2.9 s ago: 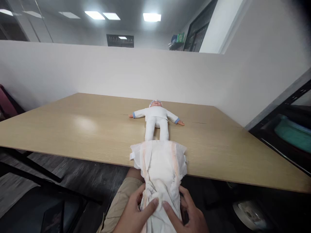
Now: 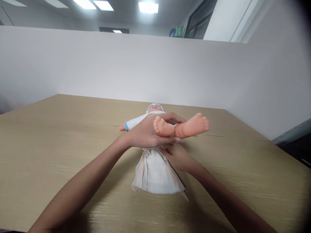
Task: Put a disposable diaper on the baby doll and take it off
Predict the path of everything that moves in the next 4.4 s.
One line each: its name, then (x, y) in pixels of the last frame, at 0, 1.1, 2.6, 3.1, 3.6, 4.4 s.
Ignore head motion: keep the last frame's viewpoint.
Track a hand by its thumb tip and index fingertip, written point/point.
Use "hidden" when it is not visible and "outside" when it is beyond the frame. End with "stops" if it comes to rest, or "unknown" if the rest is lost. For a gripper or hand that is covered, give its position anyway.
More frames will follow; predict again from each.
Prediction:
baby doll in white outfit: (155, 119) (157, 133) (157, 130) stops
white disposable diaper: (156, 170) (157, 169) (158, 145) (157, 145) (158, 149) (157, 149)
left hand: (180, 141)/(188, 126) (131, 172)/(145, 171) (148, 126)/(149, 135) (143, 125)/(143, 125) (173, 142)/(169, 133) (171, 145)/(169, 133)
right hand: (162, 144)/(158, 143) (186, 171)/(172, 172) (168, 132)/(166, 131) (178, 144)/(180, 144) (176, 147)/(184, 153) (168, 135)/(168, 136)

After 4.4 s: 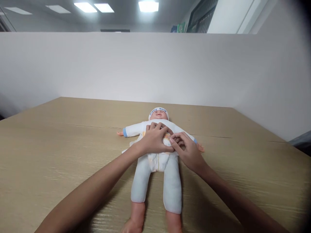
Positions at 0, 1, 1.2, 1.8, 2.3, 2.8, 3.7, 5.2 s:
left hand: (173, 149)/(171, 135) (130, 145)/(121, 149) (137, 133)/(130, 139) (148, 131)/(143, 136) (147, 172)/(148, 171) (153, 173)/(143, 167) (151, 171)/(145, 163) (155, 173)/(150, 163)
right hand: (170, 139)/(170, 139) (143, 139)/(144, 141) (142, 141)/(142, 132) (152, 134)/(147, 123) (157, 173)/(157, 168) (157, 171)/(164, 172) (159, 171)/(166, 163) (159, 168)/(162, 168)

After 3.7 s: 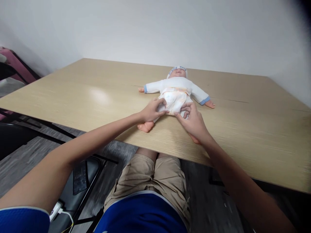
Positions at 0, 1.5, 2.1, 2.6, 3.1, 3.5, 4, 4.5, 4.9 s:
baby doll in white outfit: (176, 87) (176, 87) (176, 87) (177, 93) (193, 134) (173, 218) (160, 202) (164, 196) (161, 195)
white disposable diaper: (175, 101) (174, 103) (176, 104) (176, 104) (209, 163) outside outside (183, 227) (179, 227)
left hand: (170, 111)/(165, 107) (173, 112)/(168, 110) (167, 107)/(166, 105) (161, 91)/(159, 83) (163, 133)/(156, 121) (140, 223)/(142, 194) (131, 220)/(131, 200) (139, 210)/(136, 191) (140, 207)/(135, 188)
right hand: (176, 113)/(182, 108) (176, 111)/(178, 114) (186, 114)/(185, 112) (190, 94)/(194, 91) (213, 116)/(207, 105) (204, 200)/(183, 175) (175, 184)/(165, 169) (178, 182)/(173, 167) (188, 185)/(184, 178)

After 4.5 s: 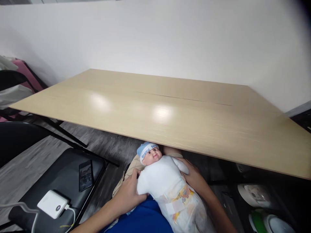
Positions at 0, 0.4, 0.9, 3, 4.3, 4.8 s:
baby doll in white outfit: (166, 181) (164, 181) (162, 177) (163, 180) (156, 177) (155, 176)
white disposable diaper: (184, 206) (181, 204) (185, 205) (197, 212) hidden (185, 168)
left hand: (146, 194)/(142, 179) (146, 192)/(141, 177) (180, 208)/(183, 191) (200, 210)/(196, 190) (192, 212)/(197, 190) (192, 215)/(196, 194)
right hand: (178, 171)/(173, 159) (186, 170)/(183, 166) (185, 180)/(181, 182) unknown

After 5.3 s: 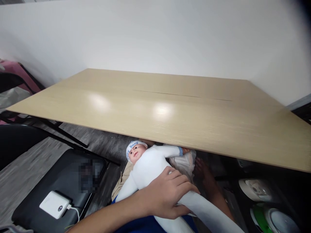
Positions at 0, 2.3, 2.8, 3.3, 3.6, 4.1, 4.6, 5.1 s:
baby doll in white outfit: (155, 173) (153, 174) (154, 173) (153, 174) (152, 175) (153, 176) (174, 197) (174, 138)
white disposable diaper: (185, 164) hidden hidden (182, 169) (186, 186) stops
left hand: (193, 212)/(197, 191) (191, 212)/(196, 194) (193, 213)/(196, 194) (194, 213)/(196, 193) (194, 218)/(197, 197) (191, 225)/(197, 204) (133, 186)/(121, 169) (144, 126)/(147, 120)

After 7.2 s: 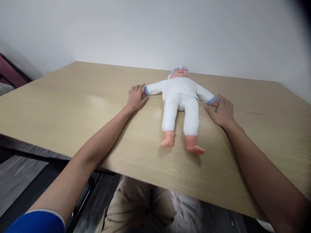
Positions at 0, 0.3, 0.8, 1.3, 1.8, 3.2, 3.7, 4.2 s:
white disposable diaper: (187, 212) (187, 212) (182, 201) (180, 201) (180, 201) (183, 224) (183, 201) hidden
left hand: (150, 96)/(146, 85) (162, 145)/(162, 132) (169, 224)/(162, 220) (180, 215)/(170, 210) (180, 212)/(169, 211) outside outside unknown
right hand: (206, 105)/(217, 98) (227, 135)/(242, 122) outside/(202, 226) (192, 223)/(190, 217) (188, 222)/(184, 212) outside outside (215, 226)/(216, 224)

